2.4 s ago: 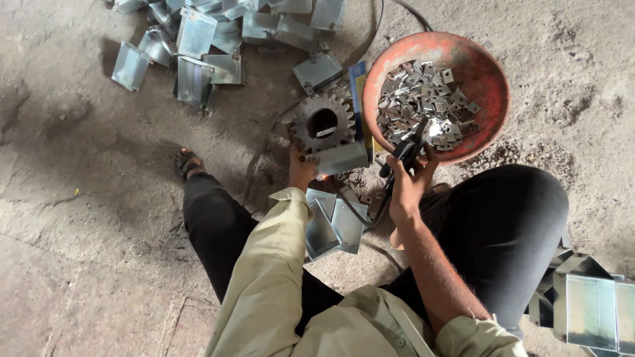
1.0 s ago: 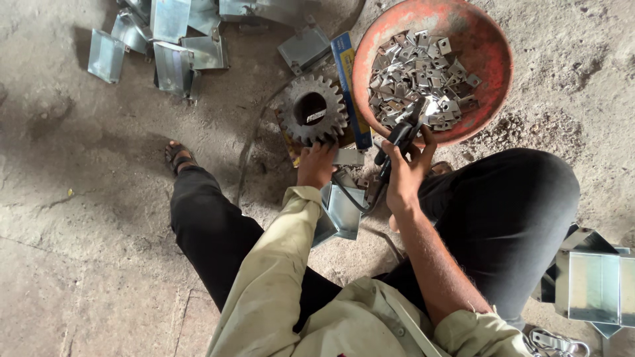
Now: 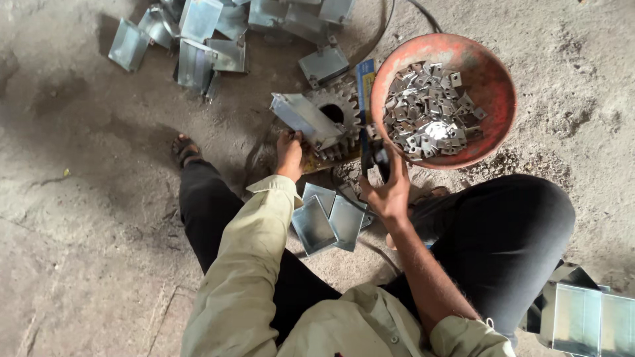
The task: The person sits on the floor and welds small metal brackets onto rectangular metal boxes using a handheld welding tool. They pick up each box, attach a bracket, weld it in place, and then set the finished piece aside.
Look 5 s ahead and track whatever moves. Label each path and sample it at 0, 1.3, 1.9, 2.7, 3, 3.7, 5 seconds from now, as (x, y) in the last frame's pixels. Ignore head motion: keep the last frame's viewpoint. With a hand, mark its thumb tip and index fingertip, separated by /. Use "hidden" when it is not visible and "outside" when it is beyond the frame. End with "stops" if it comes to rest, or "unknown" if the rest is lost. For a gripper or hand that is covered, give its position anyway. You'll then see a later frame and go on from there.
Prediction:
black welding electrode holder: (373, 154) (364, 155) (370, 149) (395, 153) (386, 155) (381, 149) (435, 133)
rectangular metal box: (306, 117) (298, 114) (297, 112) (284, 98) hidden hidden hidden
rectangular metal box: (314, 226) (314, 226) (314, 226) (314, 226) (314, 226) (306, 219) (321, 105)
left hand: (299, 131)/(300, 130) (298, 130)/(300, 127) (297, 128)/(301, 132) (300, 125)/(288, 105) (231, 109)/(194, 84) (325, 246)/(325, 243) (301, 96)/(278, 92)
right hand: (364, 175)/(389, 142) (353, 175)/(371, 138) (358, 169)/(379, 136) (375, 166)/(407, 140) (370, 168)/(401, 143) (362, 162)/(392, 135) (422, 138)/(456, 127)

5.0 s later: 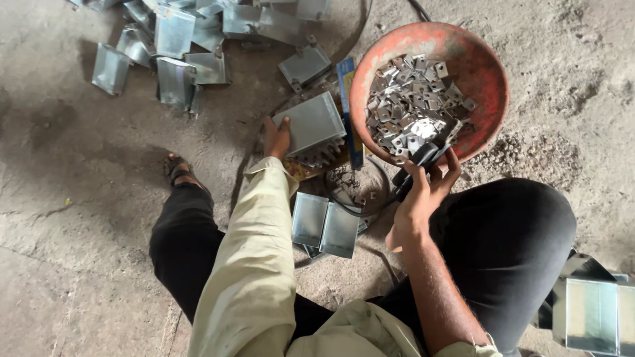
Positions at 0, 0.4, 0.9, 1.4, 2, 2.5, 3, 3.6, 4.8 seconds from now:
black welding electrode holder: (425, 159) (438, 160) (442, 157) (424, 158) (362, 173) (339, 178) (324, 189) stops
small metal bracket: hidden hidden (379, 130) (332, 164) (312, 170) (297, 159) (303, 161) (303, 161) hidden
left hand: (288, 115)/(266, 112) (388, 142)/(380, 122) (383, 131)/(379, 126) (336, 157)/(337, 156) (305, 174)/(305, 168) (293, 163)/(299, 168) (296, 168)/(297, 169) (296, 170)/(296, 170) (301, 168)/(304, 172)
right hand: (411, 165)/(447, 149) (424, 164)/(456, 158) (426, 163)/(460, 156) (412, 164)/(442, 155) (352, 184)/(375, 166) (329, 197)/(353, 174) (306, 207)/(333, 174) (307, 211)/(332, 177) (308, 212)/(321, 179)

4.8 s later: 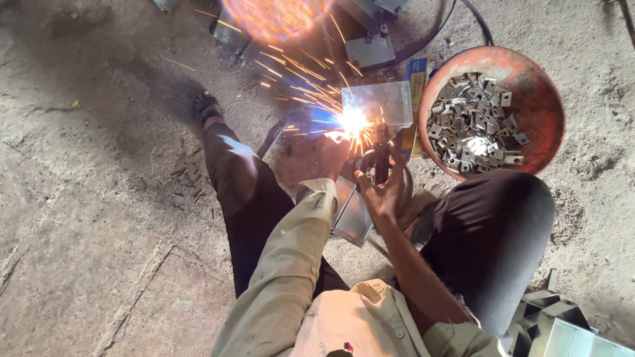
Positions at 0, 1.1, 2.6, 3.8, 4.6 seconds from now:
black welding electrode holder: (379, 159) (421, 150) (406, 155) (403, 156) (449, 159)
rectangular metal box: (378, 105) (378, 105) (353, 103) (349, 99) (352, 105)
small metal bracket: hidden (352, 126) (381, 123) hidden hidden
left hand: (346, 137)/(346, 141) (328, 128)/(325, 135) (342, 130)/(343, 131) (347, 128)/(347, 128) (339, 125)/(342, 124)
right hand: (356, 176)/(383, 147) (400, 159)/(440, 144) (387, 179)/(416, 145) (404, 169)/(413, 146) (432, 162)/(462, 153)

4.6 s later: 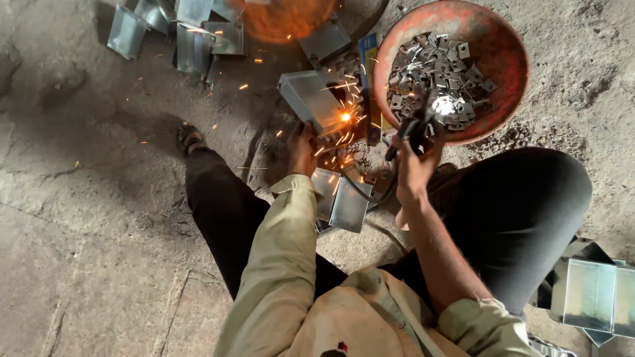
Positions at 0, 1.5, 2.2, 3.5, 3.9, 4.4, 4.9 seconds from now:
black welding electrode holder: (415, 129) (383, 142) (355, 144) (344, 153) stops
left hand: (308, 123)/(311, 122) (322, 129)/(315, 127) (320, 135)/(321, 137) (313, 135)/(311, 138) (316, 138)/(315, 139) stops
right hand: (398, 137)/(428, 120) (370, 155)/(399, 130) (339, 164)/(369, 132) (326, 170)/(354, 139) (324, 170)/(346, 139) (327, 167)/(349, 136) (329, 163)/(354, 135)

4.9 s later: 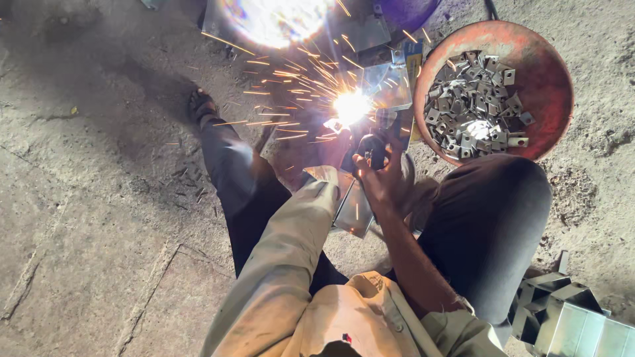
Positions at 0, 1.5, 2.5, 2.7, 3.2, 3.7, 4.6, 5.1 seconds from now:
black welding electrode holder: (372, 149) (441, 161) (400, 155) (395, 155) (397, 159) (397, 155) (475, 134) (520, 102)
rectangular metal box: (379, 88) (380, 97) (357, 106) (351, 106) (350, 106) (355, 106) (353, 112) (359, 105)
small metal bracket: (398, 58) (385, 61) (331, 71) (327, 70) (329, 71) (330, 71) (328, 77) hidden
small metal bracket: hidden (347, 132) (380, 120) (378, 119) hidden hidden hidden hidden
left hand: (347, 125)/(345, 129) (332, 88)/(330, 80) (341, 124)/(342, 117) (342, 123)/(341, 117) (345, 122)/(346, 120) (344, 124)/(343, 116) (342, 130)/(342, 123) (347, 127)/(343, 116)
right hand: (356, 157)/(388, 135) (446, 154)/(437, 154) (384, 190)/(415, 149) (382, 186)/(412, 150) (379, 184)/(406, 149) (377, 181)/(408, 152) (451, 153)/(499, 130) (500, 118)/(533, 107)

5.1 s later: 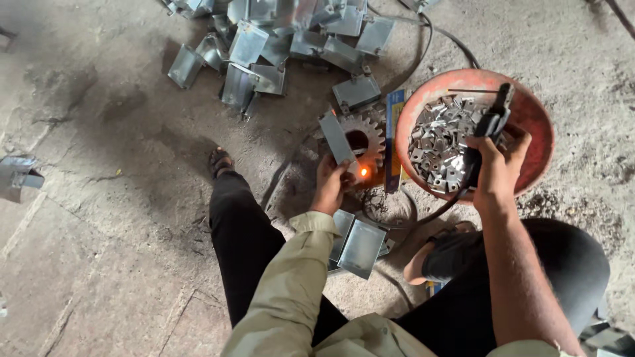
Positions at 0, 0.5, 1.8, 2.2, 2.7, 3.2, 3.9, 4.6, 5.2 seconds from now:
black welding electrode holder: (490, 125) (487, 121) (502, 119) (498, 121) (503, 120) (507, 121) (510, 121) (465, 108) (461, 145)
rectangular metal box: (362, 248) (362, 248) (364, 214) (367, 139) (363, 136) (370, 155) stops
small metal bracket: hidden hidden hidden hidden hidden hidden (424, 152) (345, 206) (345, 188)
left hand: (346, 161)/(342, 152) (262, 30)/(226, 7) (340, 201)/(343, 193) (336, 122)/(319, 115) (333, 128)/(319, 114) (433, 169)/(431, 165) (421, 150)/(419, 147) (344, 191)/(343, 193) (335, 185)/(338, 190)
right hand: (475, 140)/(504, 128) (476, 138)/(503, 121) (497, 133)/(519, 117) (486, 133)/(512, 120) (493, 131)/(521, 117) (488, 134)/(524, 118) (500, 128)/(525, 119) (458, 112)/(475, 105) (452, 149)/(475, 140)

